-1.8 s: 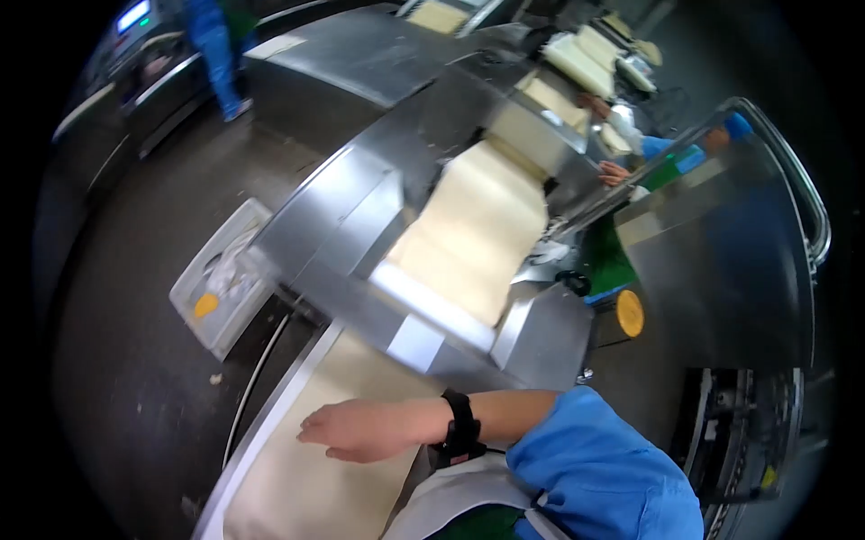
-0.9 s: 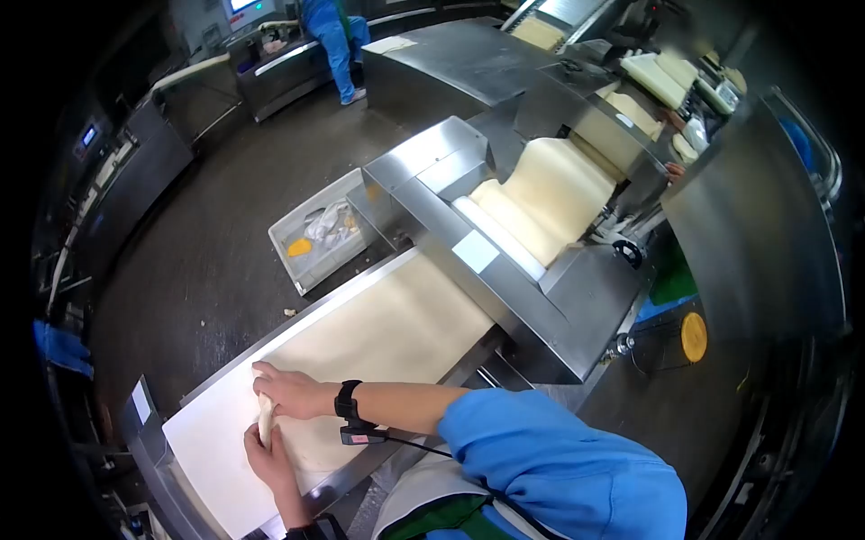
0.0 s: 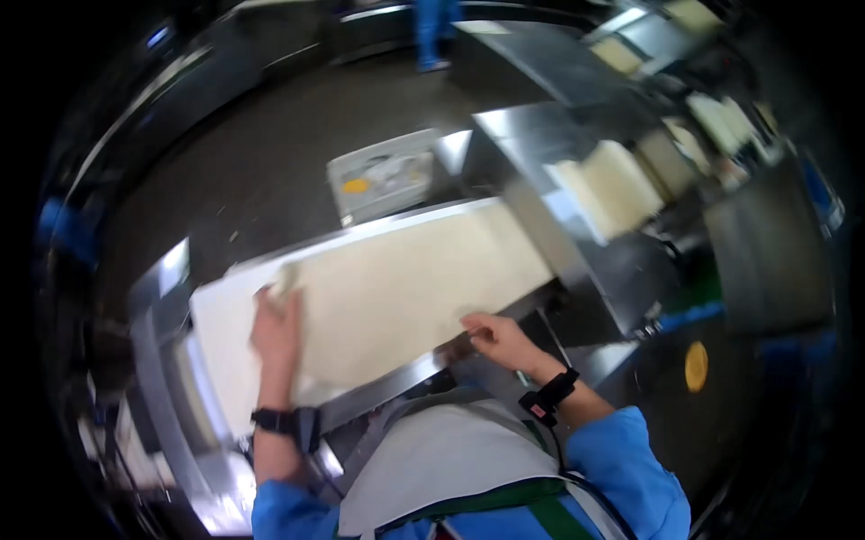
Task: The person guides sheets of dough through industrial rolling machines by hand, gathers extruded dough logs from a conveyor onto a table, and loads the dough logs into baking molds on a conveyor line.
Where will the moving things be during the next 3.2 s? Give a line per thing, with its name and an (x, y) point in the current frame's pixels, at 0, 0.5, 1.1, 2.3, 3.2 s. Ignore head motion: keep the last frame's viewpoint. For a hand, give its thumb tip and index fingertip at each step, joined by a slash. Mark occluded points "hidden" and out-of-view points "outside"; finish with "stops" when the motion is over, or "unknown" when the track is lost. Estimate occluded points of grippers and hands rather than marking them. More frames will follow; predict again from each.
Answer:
long pale dough sheet: (399, 297) (410, 280) (410, 280) (367, 302) hidden
left hand: (288, 296)/(267, 290) (249, 307)/(236, 301) (228, 331)/(217, 313) (198, 362)/(200, 346) unknown
right hand: (475, 341)/(463, 322) (543, 381)/(543, 371) (510, 352)/(507, 342) (484, 394)/(483, 382) (485, 393)/(485, 381)

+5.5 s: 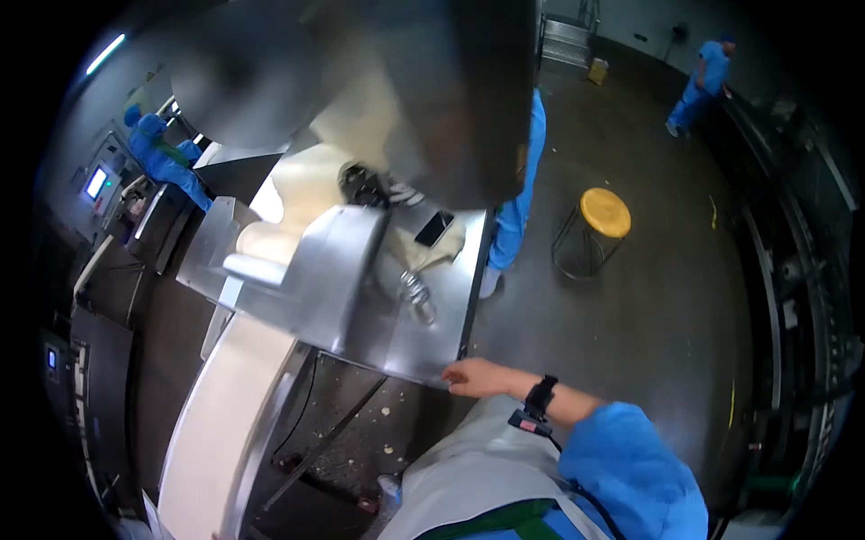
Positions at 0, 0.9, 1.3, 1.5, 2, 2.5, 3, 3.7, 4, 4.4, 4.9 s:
long pale dough sheet: (216, 418) (216, 418) (216, 418) (216, 418) (216, 418) (216, 418) (216, 418) (216, 418) (220, 450) (236, 447) (215, 473)
left hand: (253, 515)/(236, 512) (503, 387)/(490, 386) (555, 398)/(542, 399) (588, 374)/(576, 379) (599, 368)/(584, 374) (580, 415)/(566, 417) outside unknown
right hand: (467, 383)/(458, 369) (562, 221)/(551, 222) (569, 196)/(557, 200) (573, 189)/(560, 194) (572, 195)/(558, 201) (567, 263)/(547, 270) (511, 489)/(492, 493) unknown

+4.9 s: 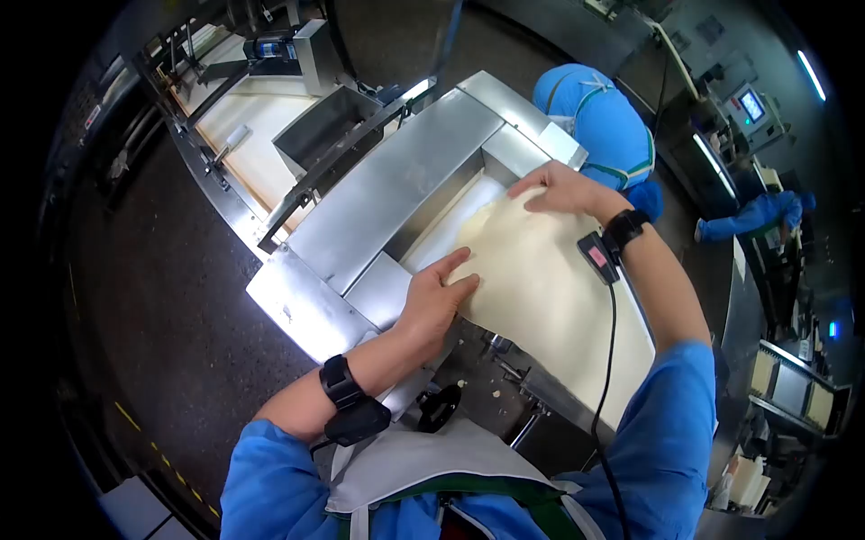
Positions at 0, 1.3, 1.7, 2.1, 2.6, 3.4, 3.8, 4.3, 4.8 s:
long pale dough sheet: (561, 304) (542, 295) (552, 294) (552, 294) (552, 294) (552, 294) (555, 288) (547, 293) (525, 276)
left hand: (478, 279)/(470, 255) (429, 227)/(425, 214) (487, 195)/(495, 192) (241, 196)/(263, 174) (218, 215)/(228, 208) (256, 131)/(266, 125) stops
right hand: (532, 206)/(516, 194) (595, 245)/(592, 224) (614, 435)/(616, 427) (472, 411)/(473, 391) (294, 257)/(343, 223) (423, 188)/(473, 191) (499, 224)/(531, 234) (496, 221)/(526, 232) (436, 190)/(486, 186)

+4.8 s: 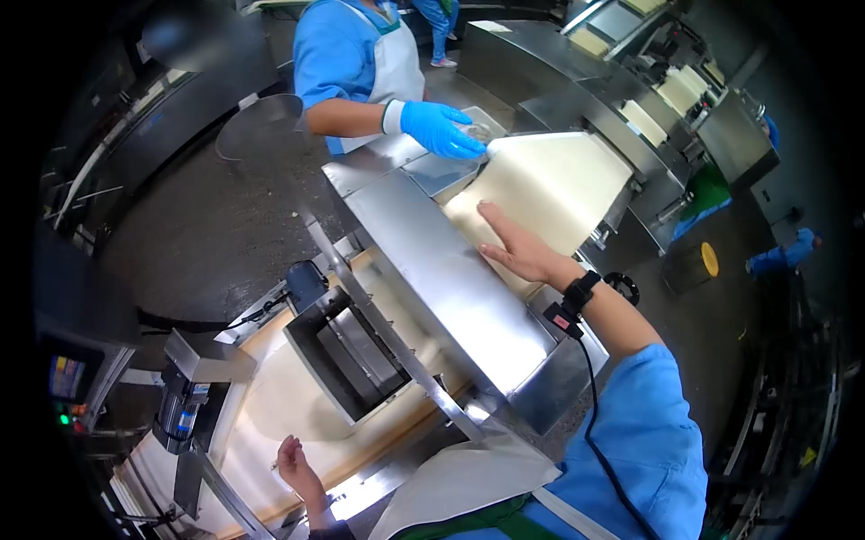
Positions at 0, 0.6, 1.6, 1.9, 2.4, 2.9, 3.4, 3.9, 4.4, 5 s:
left hand: (297, 450)/(292, 439) (275, 468)/(266, 457) (232, 475)/(230, 470) (232, 489)/(237, 482) (218, 500)/(230, 497) (224, 504)/(218, 501) (217, 490)/(209, 489) (220, 494)/(215, 494) (211, 498)/(216, 495) (212, 503)/(219, 500)
right hand: (484, 247)/(486, 207) (441, 402)/(416, 346) (407, 505)/(394, 475) (397, 528)/(390, 503) outside outside outside outside outside outside

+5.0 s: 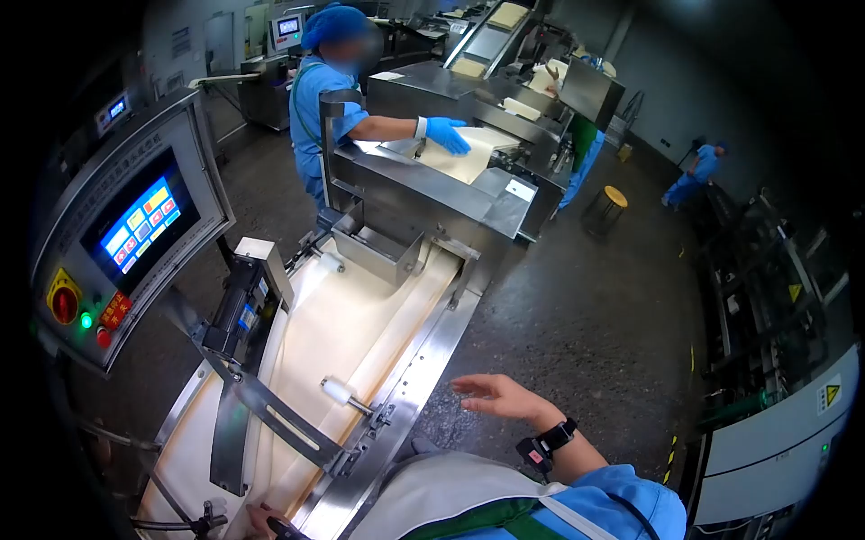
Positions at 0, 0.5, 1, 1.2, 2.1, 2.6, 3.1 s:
left hand: (249, 497)/(255, 496) (248, 498)/(256, 496) (255, 494)/(263, 494) (254, 495)/(262, 494) (258, 498)/(261, 497) outside outside
right hand: (464, 404)/(456, 383) (462, 404)/(456, 381) (455, 408)/(448, 386) (458, 410)/(451, 388) (474, 459)/(469, 437) outside/(414, 522) outside

